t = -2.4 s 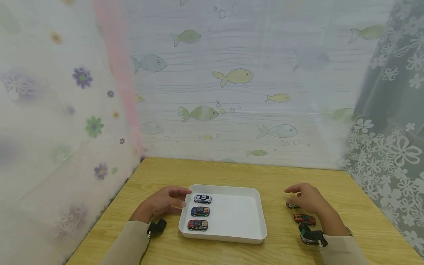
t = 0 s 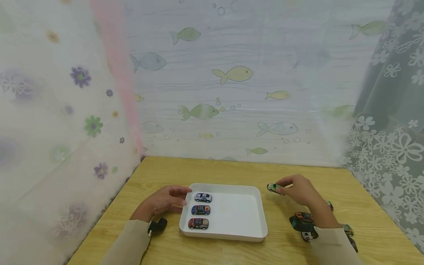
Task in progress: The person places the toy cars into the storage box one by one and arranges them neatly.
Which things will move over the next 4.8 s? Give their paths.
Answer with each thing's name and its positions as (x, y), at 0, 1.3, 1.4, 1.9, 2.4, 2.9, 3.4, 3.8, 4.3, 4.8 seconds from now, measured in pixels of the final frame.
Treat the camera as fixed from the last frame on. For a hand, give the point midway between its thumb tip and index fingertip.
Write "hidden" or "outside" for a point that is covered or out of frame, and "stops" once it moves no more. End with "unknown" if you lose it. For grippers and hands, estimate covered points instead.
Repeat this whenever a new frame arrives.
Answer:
green toy car: (276, 189) (239, 189) (237, 190) (228, 197) stops
right hand: (274, 187) (238, 188) (236, 189) (227, 196) (227, 198) (227, 198) (227, 198) (229, 196) (240, 197) (256, 199)

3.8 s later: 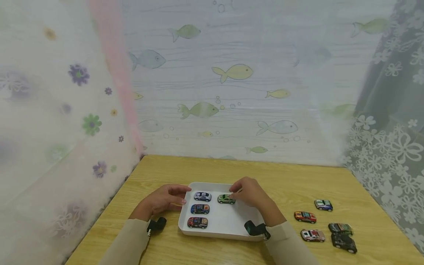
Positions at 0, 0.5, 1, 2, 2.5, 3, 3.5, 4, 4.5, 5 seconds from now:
red and orange toy car: (305, 216) (305, 216) (305, 216) (305, 216) (305, 216) (304, 217) (305, 217) (300, 211) (284, 199) (265, 192)
right hand: (229, 195) (239, 196) (256, 198) (297, 204) (302, 210) (303, 215) (304, 216) (299, 211) (282, 200) (264, 193)

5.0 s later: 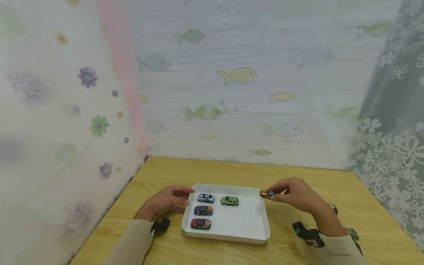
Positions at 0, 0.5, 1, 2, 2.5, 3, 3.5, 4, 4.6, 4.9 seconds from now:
red and orange toy car: (268, 194) (253, 193) (239, 196) (230, 208) (230, 212) (229, 212) (230, 213) (231, 213) (231, 208) (231, 208)
right hand: (268, 195) (252, 193) (238, 197) (229, 208) (229, 212) (230, 212) (229, 212) (231, 212) (240, 204) (255, 202)

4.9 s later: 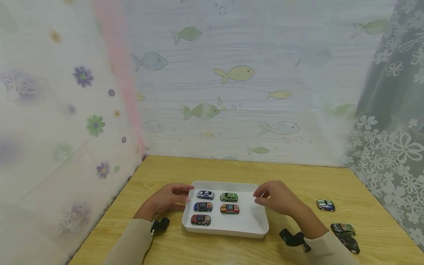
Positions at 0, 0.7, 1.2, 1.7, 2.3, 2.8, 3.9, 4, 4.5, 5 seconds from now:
white and red toy car: (315, 235) (315, 235) (315, 235) (315, 236) (314, 236) (309, 235) (278, 234) (278, 234) (270, 229) (253, 215)
right hand: (253, 200) (289, 205) (305, 216) (313, 232) (313, 236) (307, 235) (276, 234) (275, 234) (269, 229) (253, 217)

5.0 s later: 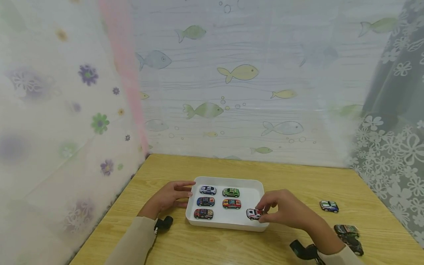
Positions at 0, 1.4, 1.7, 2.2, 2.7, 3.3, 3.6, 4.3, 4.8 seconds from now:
white and red toy car: (255, 215) (231, 209) (231, 215) stops
right hand: (255, 216) (229, 208) (228, 212) (227, 216) (227, 217) (238, 204) (261, 195) (309, 189) (329, 200)

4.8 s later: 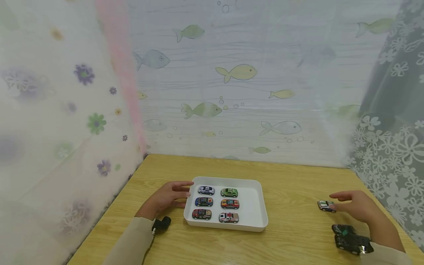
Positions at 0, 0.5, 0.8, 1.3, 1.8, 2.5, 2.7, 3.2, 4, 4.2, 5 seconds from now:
white, green and blue toy car: (327, 206) (326, 206) (325, 206) (327, 207) (327, 204) (311, 190) (303, 185) (285, 178) (264, 179) (259, 181) (250, 191)
right hand: (327, 200) (326, 204) (325, 203) (327, 204) (328, 201) (312, 188) (303, 184) (286, 176) (265, 178) (259, 181) (250, 189)

